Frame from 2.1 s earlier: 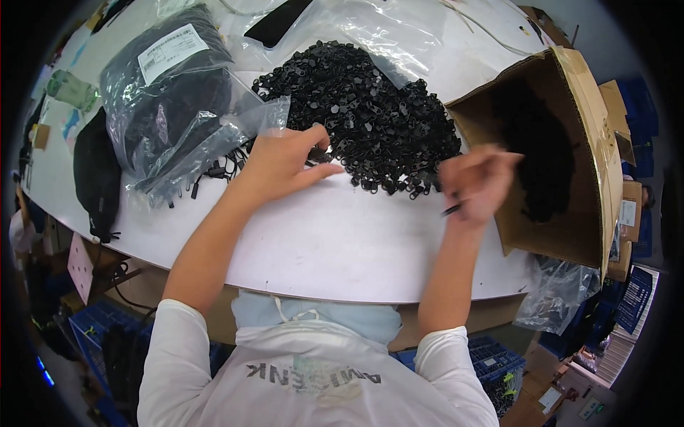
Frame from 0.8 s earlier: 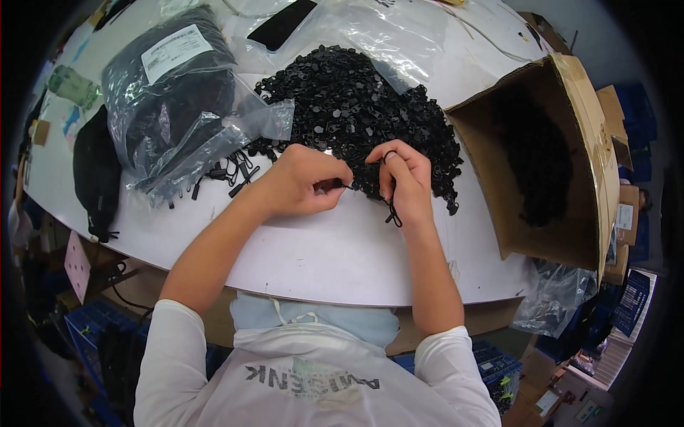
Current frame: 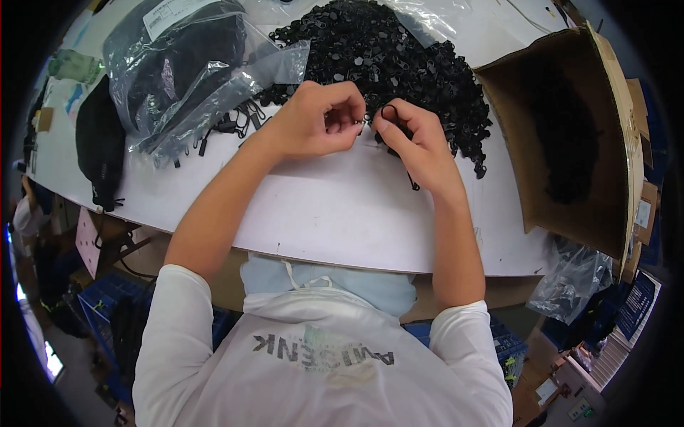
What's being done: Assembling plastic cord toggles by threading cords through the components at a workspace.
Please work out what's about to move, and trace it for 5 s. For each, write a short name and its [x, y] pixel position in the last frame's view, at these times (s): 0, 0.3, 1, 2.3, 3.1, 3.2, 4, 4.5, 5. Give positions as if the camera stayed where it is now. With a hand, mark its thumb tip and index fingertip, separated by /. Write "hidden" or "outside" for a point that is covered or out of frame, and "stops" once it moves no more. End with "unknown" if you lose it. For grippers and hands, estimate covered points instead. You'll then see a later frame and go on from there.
black cord zipper pull: [344, 122] [342, 118] [343, 131] [347, 132] [341, 132] [340, 132] [343, 133] [361, 121] [373, 124]
small black zipper slider: [371, 122] [367, 119] [362, 116] [363, 121] [355, 116] [353, 116] [360, 113] hidden hidden
left hand: [354, 130]/[352, 120] [355, 124]/[348, 115] [357, 112]/[348, 109] [357, 111]/[348, 116] [345, 105]/[338, 111] [345, 106]/[337, 111] [356, 102]/[348, 109] [362, 121]/[349, 124] [366, 121]/[353, 134]
right hand: [380, 125]/[380, 126] [379, 117]/[380, 120] [371, 118]/[377, 112] [372, 123]/[381, 122] [363, 124]/[376, 126] [362, 124]/[374, 124] [368, 119]/[376, 108] [364, 134]/[370, 137] [368, 132]/[376, 123]

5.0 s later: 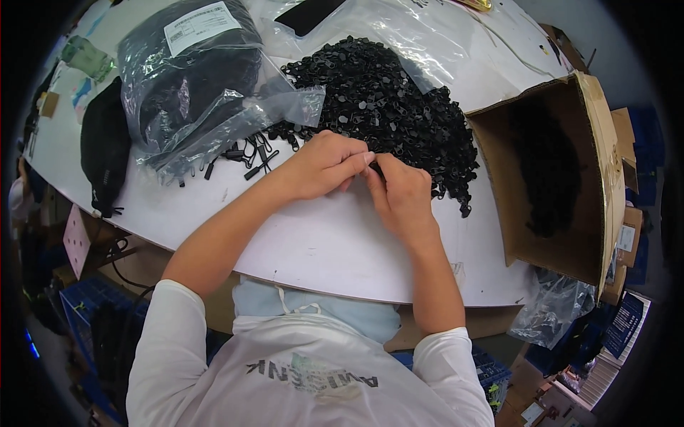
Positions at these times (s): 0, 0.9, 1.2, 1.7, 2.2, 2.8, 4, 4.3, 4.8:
black cord zipper pull: [372, 165] [375, 188] [378, 179] [372, 168] [379, 175] [383, 183] [432, 172] [420, 180] [394, 198]
left hand: [367, 162]/[354, 173] [371, 167]/[374, 162] [361, 163]/[371, 154] [357, 167]/[374, 159] [375, 175]/[374, 164] [372, 173]/[365, 168] [361, 178]/[349, 161] [364, 182]/[359, 159] [345, 165]/[339, 154]
right hand: [366, 171]/[375, 164] [355, 187]/[372, 188] [365, 173]/[375, 174] [370, 175]/[377, 176] [369, 176]/[379, 180] [370, 177]/[380, 188] [430, 143]/[429, 158] [426, 145]/[429, 158] [409, 144]/[395, 152]

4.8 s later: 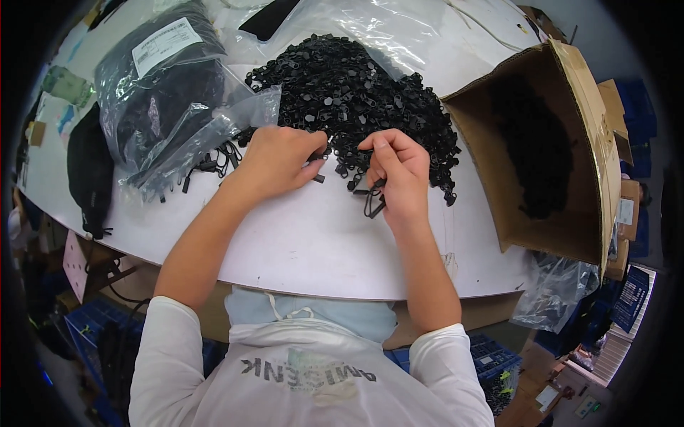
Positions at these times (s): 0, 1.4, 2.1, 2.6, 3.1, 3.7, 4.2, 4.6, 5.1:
black cord zipper pull: [373, 203] [338, 206] stops
black cord zipper pull: [317, 157] [335, 147] [329, 156] [329, 145] [331, 150] [333, 156] [335, 156] [341, 177] [328, 153]
left hand: [318, 164]/[311, 153] [333, 140]/[324, 137] [330, 142]/[324, 133] [326, 140]/[319, 136] [332, 144]/[325, 147] [334, 149]/[324, 157] [334, 141]/[328, 156] [327, 151]/[315, 165] [327, 141]/[319, 165]
right hand: [378, 135]/[364, 145] [348, 153]/[348, 142] [332, 178]/[333, 172] [345, 158]/[351, 158] [342, 154]/[351, 155] [334, 163]/[337, 158] [337, 165]/[342, 155] [328, 178]/[340, 174] [330, 175]/[345, 141]

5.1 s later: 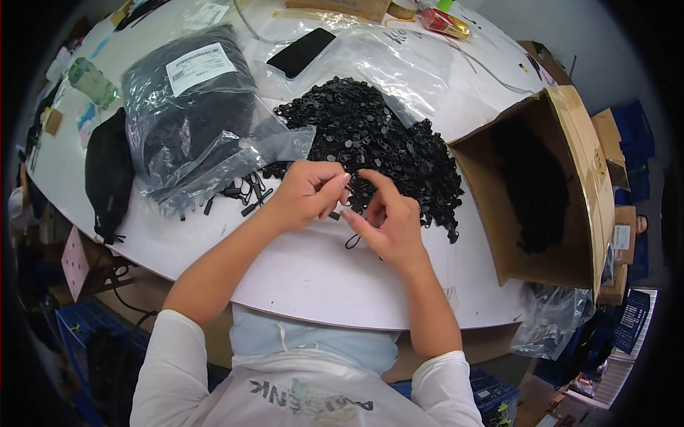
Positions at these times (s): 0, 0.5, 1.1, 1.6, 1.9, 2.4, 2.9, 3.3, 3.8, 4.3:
black cord zipper pull: [347, 192] [351, 201] [352, 200] [347, 202] [350, 200] [357, 199] [352, 202] [357, 202] [358, 198] [364, 205]
left hand: [348, 181]/[338, 202] [347, 183]/[336, 207] [348, 185]/[339, 211] [346, 180]/[336, 204] [348, 182]/[341, 204] [343, 192]/[359, 184] [337, 197]/[345, 189] [345, 203]/[352, 195] [348, 200]/[356, 193] [356, 208]/[362, 202]
right hand: [347, 212]/[362, 182] [341, 217]/[348, 200] [346, 213]/[352, 193] [341, 213]/[349, 212] [344, 212]/[352, 212] [352, 205]/[361, 209] [348, 208]/[355, 206] [352, 207]/[361, 208] [354, 204]/[362, 206] [370, 207]/[370, 205]

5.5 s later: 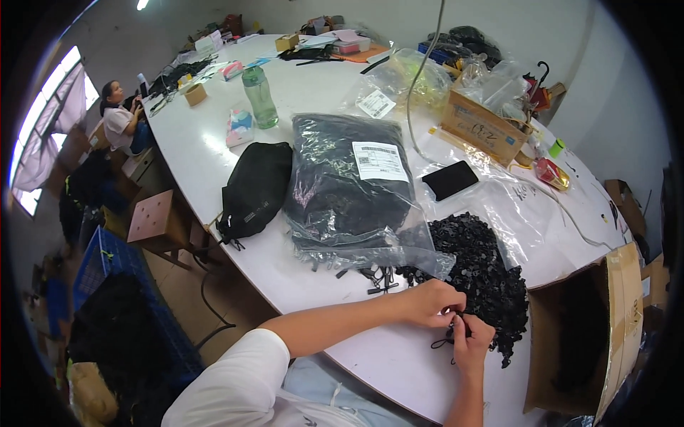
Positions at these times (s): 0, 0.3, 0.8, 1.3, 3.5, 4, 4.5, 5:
left hand: [450, 318]/[455, 310] [453, 315]/[456, 310] [450, 305]/[454, 301] [453, 307]/[460, 303] [457, 312]/[453, 309] [454, 310]/[446, 307] [452, 307]/[447, 307] [451, 304]/[440, 305]
right hand: [458, 318]/[459, 319] [462, 319]/[462, 321] [465, 318]/[461, 326] [461, 313]/[458, 314] [454, 323]/[443, 339] [453, 323]/[441, 340] [451, 321]/[442, 337] [461, 325]/[452, 349]

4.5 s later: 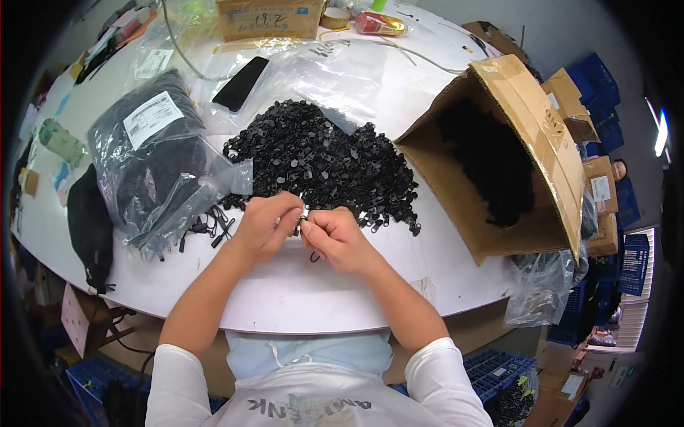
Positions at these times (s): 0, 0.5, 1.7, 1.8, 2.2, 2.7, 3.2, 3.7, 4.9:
black cord zipper pull: hidden hidden hidden hidden [302, 187] [301, 193] [283, 182] [270, 175] [301, 210]
left hand: [297, 209]/[293, 212] [291, 207]/[283, 215] [313, 229]/[308, 208] [323, 235]/[318, 205] [304, 197]/[306, 190] [306, 195]/[300, 192] [295, 188]/[293, 188] [280, 180]/[282, 175] [294, 215]/[304, 206]
right hand: [304, 225]/[310, 246] [315, 224]/[329, 253] [436, 172]/[409, 154] [395, 180]/[366, 160] [328, 198]/[319, 168] [333, 197]/[333, 162] [333, 206]/[331, 203] [336, 202]/[343, 204] [327, 205]/[333, 207]

